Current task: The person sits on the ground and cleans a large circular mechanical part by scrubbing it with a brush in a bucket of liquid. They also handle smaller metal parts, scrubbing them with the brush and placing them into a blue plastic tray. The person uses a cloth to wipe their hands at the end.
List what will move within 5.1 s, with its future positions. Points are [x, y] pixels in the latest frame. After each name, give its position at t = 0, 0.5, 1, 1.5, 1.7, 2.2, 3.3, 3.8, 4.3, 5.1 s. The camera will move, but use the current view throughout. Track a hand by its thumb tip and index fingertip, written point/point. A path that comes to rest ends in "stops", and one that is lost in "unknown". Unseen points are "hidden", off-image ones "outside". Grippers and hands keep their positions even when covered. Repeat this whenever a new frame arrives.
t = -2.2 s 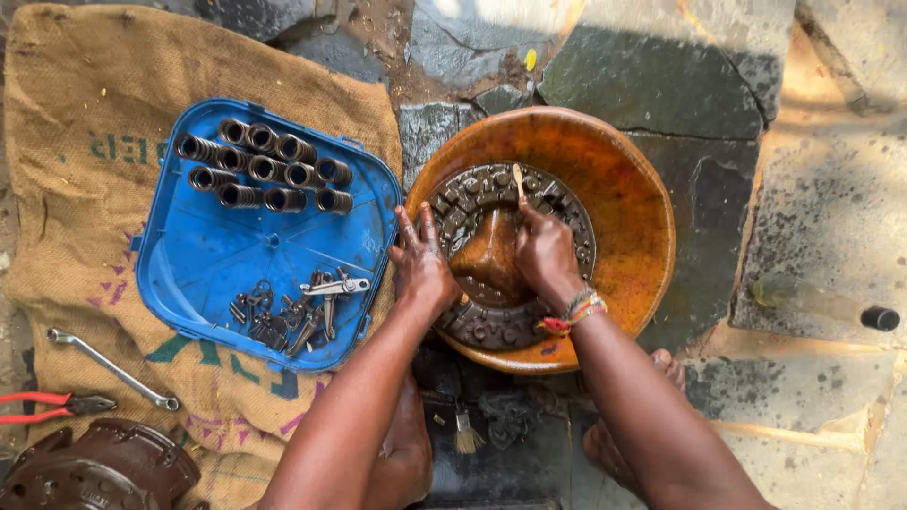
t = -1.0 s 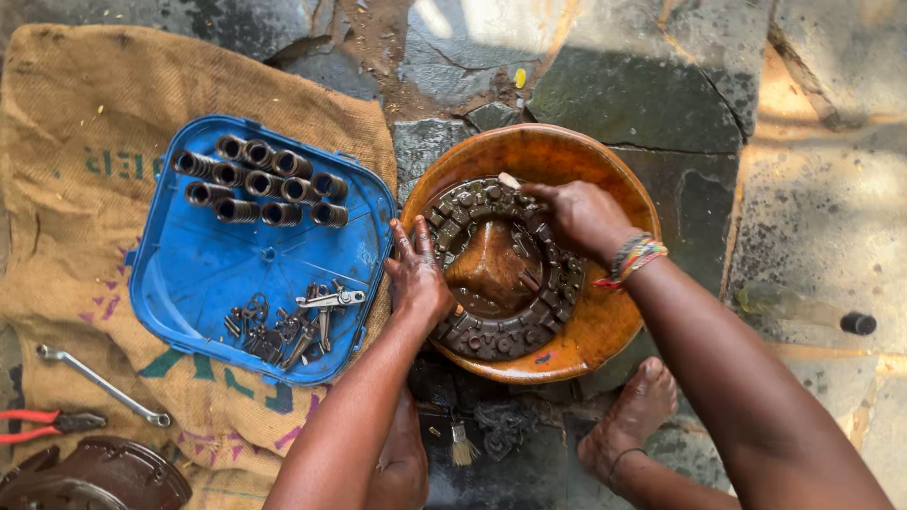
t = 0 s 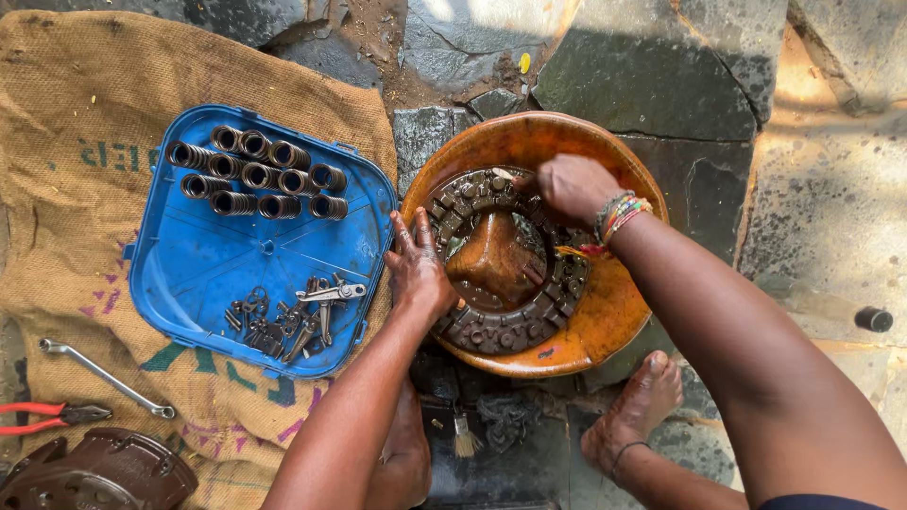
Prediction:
cream toothbrush: [516, 180] [561, 197] [543, 198] [527, 225] [537, 206] [518, 244] [525, 202] [525, 221] [542, 177] [568, 168]
right hand: [542, 167]/[559, 190] [565, 233]/[563, 228] [538, 232]/[541, 202] [535, 257]/[532, 222] [533, 243]/[526, 215] [528, 287]/[516, 245] [535, 244]/[525, 209] [546, 250]/[524, 216] [577, 203]/[552, 181] [603, 173]/[607, 184]

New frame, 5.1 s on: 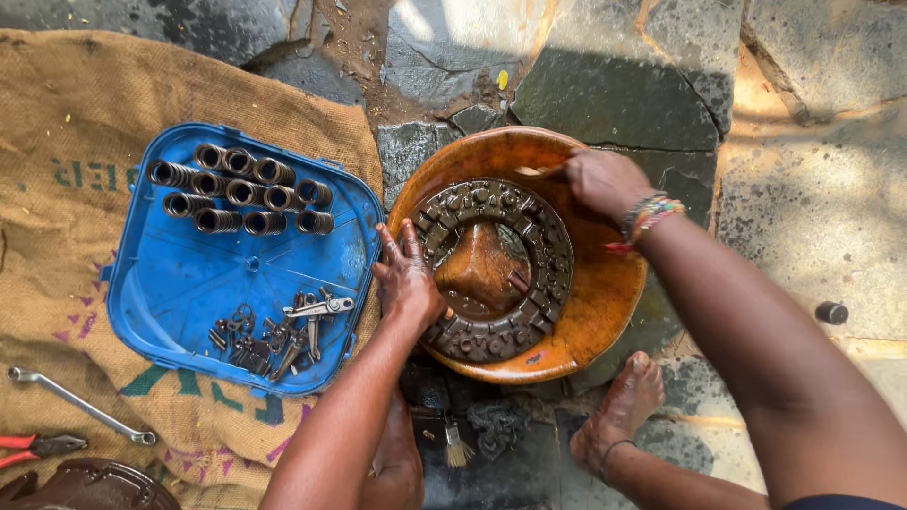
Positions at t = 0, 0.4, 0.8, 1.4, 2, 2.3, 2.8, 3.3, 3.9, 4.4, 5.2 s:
cream toothbrush: [543, 171] [534, 180] [514, 174] [455, 186] [524, 181] [473, 195] [472, 196] [480, 211] [520, 247] [520, 250] [504, 220]
right hand: [576, 175]/[580, 185] [556, 185]/[562, 186] [529, 169]/[540, 178] [481, 185]/[487, 195] [543, 187]/[547, 189] [506, 203]/[507, 206] [479, 232]/[475, 205] [502, 246]/[490, 238] [533, 280]/[524, 249] [536, 285]/[525, 261] [513, 277]/[510, 234]

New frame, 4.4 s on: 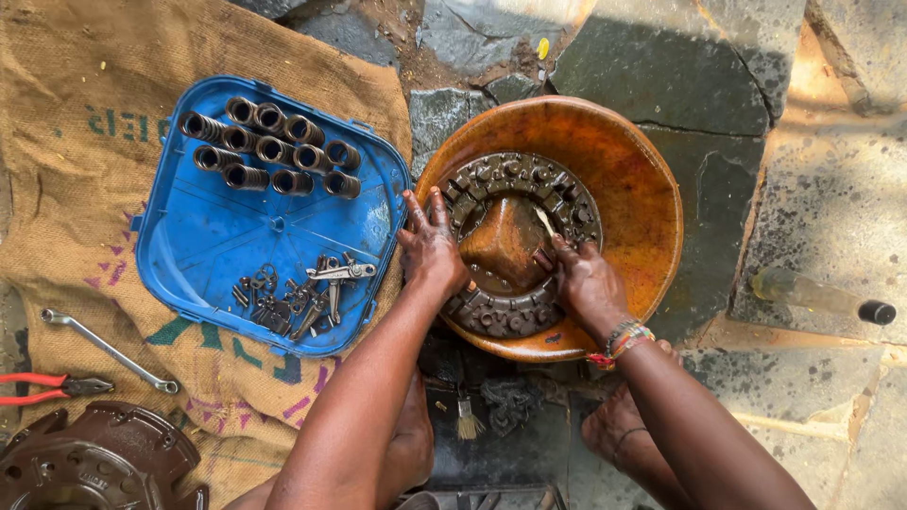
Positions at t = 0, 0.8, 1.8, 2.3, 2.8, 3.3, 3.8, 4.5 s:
cream toothbrush: [548, 228] [535, 196] [533, 186] [563, 205] [550, 189] [543, 205] [550, 223] [531, 200]
right hand: [562, 266]/[552, 240] [538, 256]/[540, 211] [553, 227]/[537, 202] [590, 252]/[566, 222] [544, 222]/[545, 199] [547, 245]/[537, 222] [566, 267]/[552, 238] [522, 234]/[521, 211]

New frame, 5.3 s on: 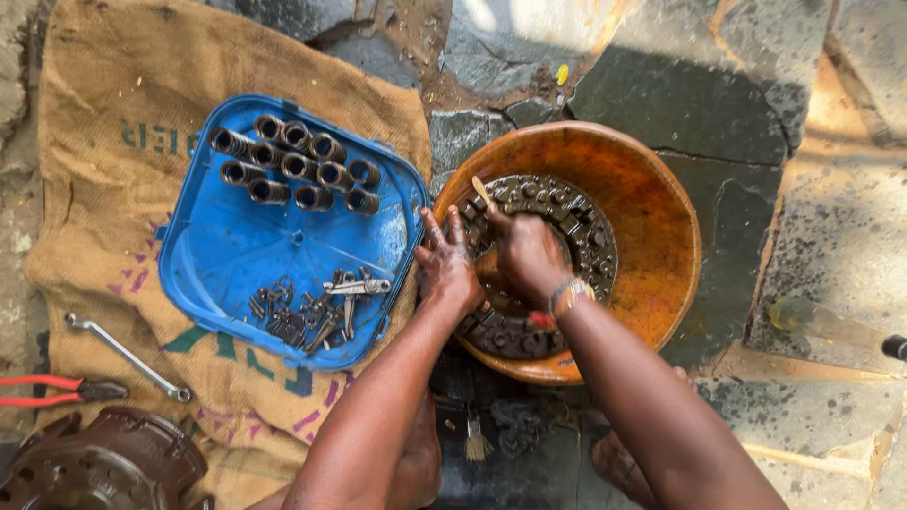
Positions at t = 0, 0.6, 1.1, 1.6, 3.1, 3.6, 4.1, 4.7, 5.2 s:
cream toothbrush: [486, 197] [502, 223] [508, 226] [502, 224] [563, 252] [541, 246] [545, 210] [534, 227] [518, 209]
left hand: [480, 296]/[445, 204] [483, 298]/[442, 200] [465, 288]/[445, 203] [474, 287]/[445, 199] [462, 279]/[438, 195] [467, 286]/[445, 199] [478, 294]/[441, 201] stops
right hand: [503, 240]/[496, 217] [502, 254]/[502, 236] [533, 261]/[522, 237] [523, 249]/[517, 250] [574, 281]/[576, 272] [559, 279]/[554, 255] [555, 249]/[549, 228] [551, 255]/[540, 238] [537, 242]/[530, 221]

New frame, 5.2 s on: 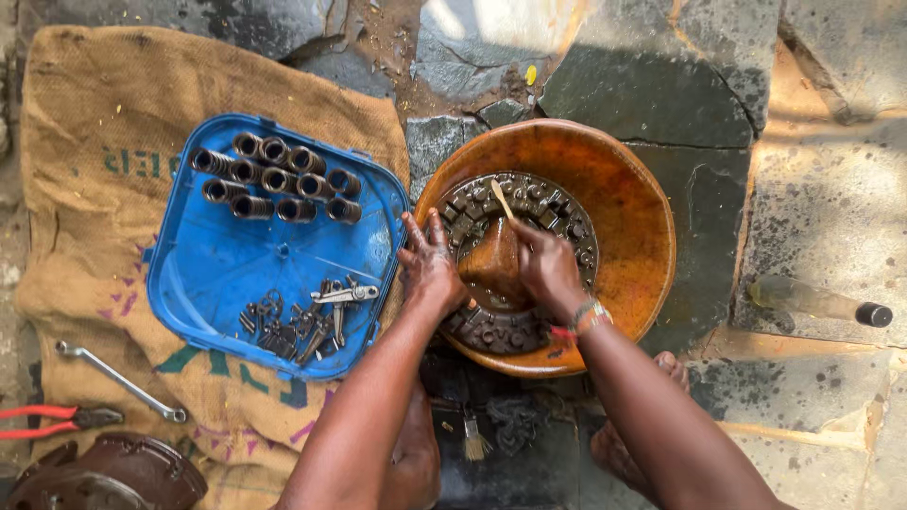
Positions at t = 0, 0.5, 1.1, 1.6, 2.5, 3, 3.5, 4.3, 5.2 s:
cream toothbrush: [505, 204] [485, 205] [480, 196] [493, 194] [507, 173] [511, 208] [523, 210] [511, 229] [528, 185]
left hand: [470, 295]/[425, 205] [496, 227]/[485, 216] [451, 239]/[470, 202] [483, 223]/[484, 200] [490, 204]/[489, 189] [512, 212]/[490, 203] [507, 240]/[508, 203] [492, 237]/[486, 264] [517, 202]/[509, 193]
right hand: [525, 235]/[518, 215] [507, 232]/[494, 228] [619, 236]/[673, 186] [599, 241]/[640, 192] [562, 266]/[569, 229] [547, 275]/[566, 223] stops

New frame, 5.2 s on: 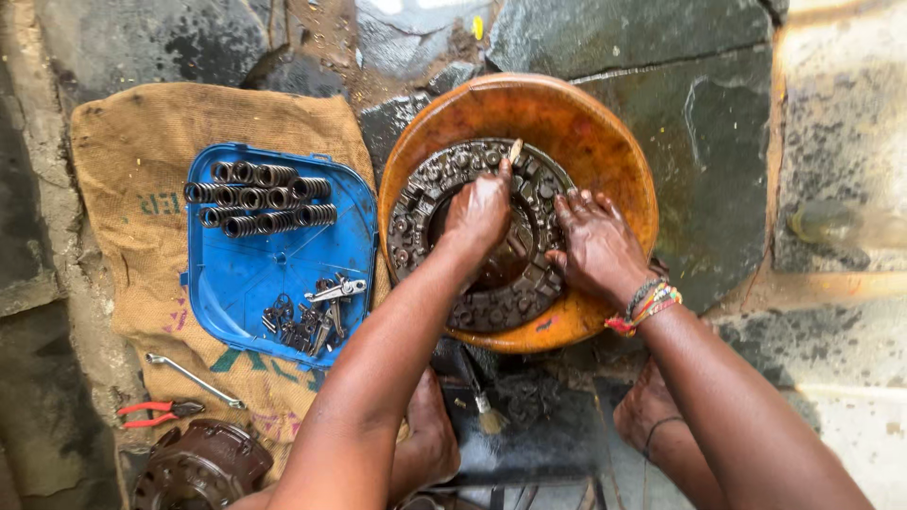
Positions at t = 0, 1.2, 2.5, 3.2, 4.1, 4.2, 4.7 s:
cream toothbrush: [512, 157] [514, 154] [548, 187] [517, 226] [545, 189] [536, 215] [585, 230]
left hand: [498, 180]/[497, 169] [507, 181]/[504, 165] [528, 217]/[537, 189] [496, 246]/[508, 238] [500, 264]/[479, 230] [504, 271]/[480, 234] [526, 317]/[483, 226]
right hand: [550, 252]/[565, 193] [548, 251]/[561, 192] [564, 255]/[577, 198] [564, 254]/[579, 193] [574, 223]/[554, 207] [558, 237]/[544, 221] [612, 270]/[591, 235]

